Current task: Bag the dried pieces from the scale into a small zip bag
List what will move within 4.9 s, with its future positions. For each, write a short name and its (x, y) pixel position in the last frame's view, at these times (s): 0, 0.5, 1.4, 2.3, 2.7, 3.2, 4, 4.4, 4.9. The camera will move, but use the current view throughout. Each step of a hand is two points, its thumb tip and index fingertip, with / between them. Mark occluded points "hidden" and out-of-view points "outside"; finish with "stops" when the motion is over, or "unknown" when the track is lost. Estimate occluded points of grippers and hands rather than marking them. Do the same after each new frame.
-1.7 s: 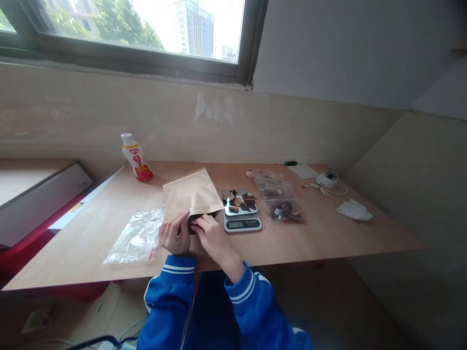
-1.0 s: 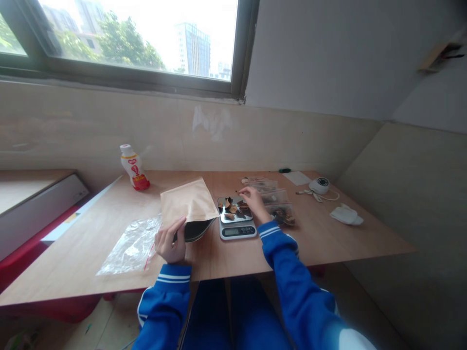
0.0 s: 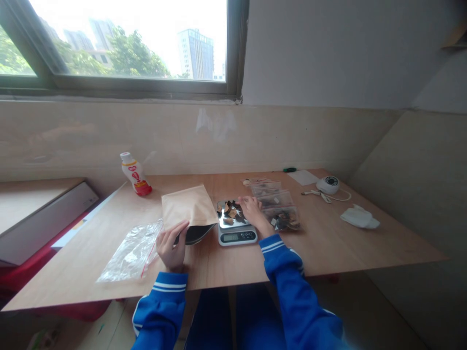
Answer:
brown kraft paper pouch: (189, 212) (186, 202) stops
small clear zip bag with red seal: (131, 253) (131, 253) (148, 244) (234, 233) (215, 252) (225, 259) (212, 230) (215, 229) (216, 232)
left hand: (186, 229)/(187, 224) (187, 222)/(187, 218) (155, 249)/(150, 243) (211, 231)/(214, 228) (196, 232)/(197, 232) (216, 235)/(220, 240) (204, 232)/(201, 222) stops
right hand: (239, 199)/(235, 204) (263, 221)/(248, 220) (241, 239)/(230, 243) (254, 233)/(245, 237) (252, 209)/(245, 205) (238, 230)/(234, 230) (234, 219)/(224, 216) (241, 219)/(242, 210) (247, 215)/(246, 213)

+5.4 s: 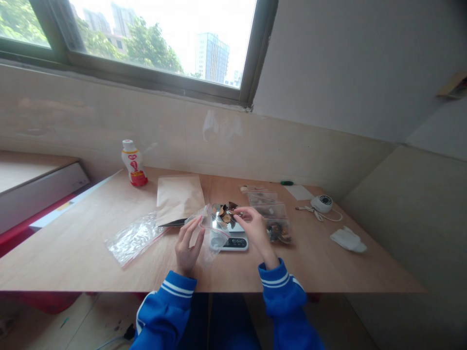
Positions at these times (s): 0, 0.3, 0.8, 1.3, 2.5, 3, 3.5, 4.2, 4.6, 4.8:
small clear zip bag with red seal: (210, 236) (210, 237) (209, 239) (207, 239) (207, 240) (207, 239) (204, 239) stops
bunch of brown dried pieces: (227, 213) (227, 213) (227, 213) (227, 213) (227, 213) (227, 213) (218, 210) (232, 206) (216, 212) (210, 218)
right hand: (236, 215)/(235, 213) (218, 226)/(214, 223) (230, 223)/(229, 217) (238, 219)/(233, 217) (228, 225)/(227, 225) (221, 217)/(218, 215) (212, 214)/(211, 204) (223, 208)/(225, 196) (203, 217)/(206, 201) (202, 218)/(207, 200)

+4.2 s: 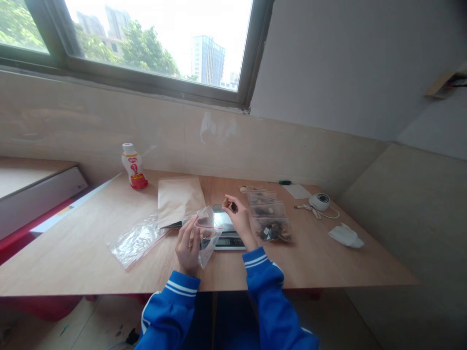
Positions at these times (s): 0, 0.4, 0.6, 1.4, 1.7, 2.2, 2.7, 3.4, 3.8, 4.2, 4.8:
small clear zip bag with red seal: (207, 238) (206, 239) (203, 239) (200, 239) (200, 239) (200, 238) (210, 235) (219, 239) (224, 243) (227, 245) (232, 246)
bunch of brown dried pieces: (233, 206) (217, 211) (212, 218) (202, 239) (202, 239) (201, 238) (210, 238) (218, 243) (225, 249) (229, 251) (234, 250)
left hand: (198, 230)/(198, 218) (197, 230)/(197, 217) (196, 229)/(195, 216) (193, 231)/(194, 220) (194, 232)/(194, 220) (192, 231)/(192, 220) (198, 233)/(195, 220) (191, 230)/(194, 230) (195, 232)/(198, 231) (200, 232)/(201, 234) (205, 234)/(206, 233)
right hand: (224, 208)/(225, 196) (206, 217)/(207, 201) (204, 218)/(209, 201) (233, 214)/(228, 212) (236, 211)/(231, 209) (222, 220)/(222, 211) (221, 223)/(220, 214) (243, 226)/(237, 227) (249, 229)/(243, 231) (255, 235)/(251, 234) (260, 238)/(257, 236)

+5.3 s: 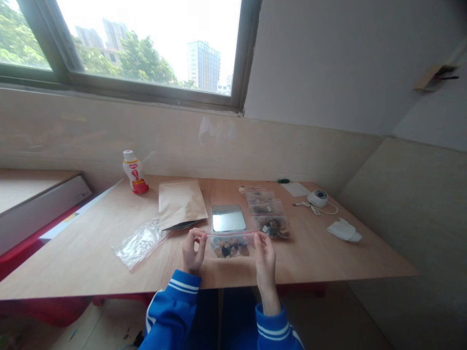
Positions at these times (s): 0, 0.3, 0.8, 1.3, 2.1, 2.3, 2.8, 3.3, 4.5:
left hand: (204, 235)/(204, 238) (201, 236)/(204, 236) (206, 235)/(203, 233) (211, 235)/(208, 234) (210, 233)/(209, 237) (211, 235)/(209, 237) (211, 236)/(211, 236) (215, 238)/(213, 238) (217, 238)/(215, 237)
right hand: (256, 235)/(252, 234) (253, 235)/(250, 232) (251, 238)/(247, 238) (254, 238)/(251, 237) (249, 239)/(246, 238) stops

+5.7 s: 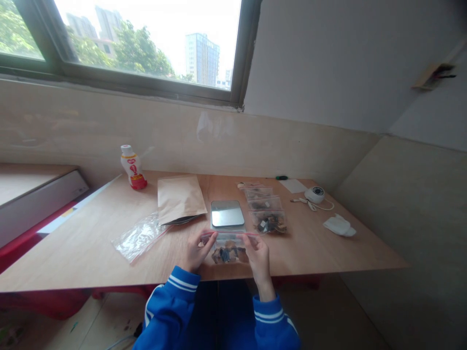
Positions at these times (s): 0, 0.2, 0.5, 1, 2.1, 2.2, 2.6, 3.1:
right hand: (244, 235)/(243, 235) (245, 235)/(244, 233) (241, 236)/(238, 232) (241, 236)/(239, 237) (236, 237)/(235, 238) (237, 237)/(234, 236) (231, 237)/(230, 235) (231, 237)/(229, 237)

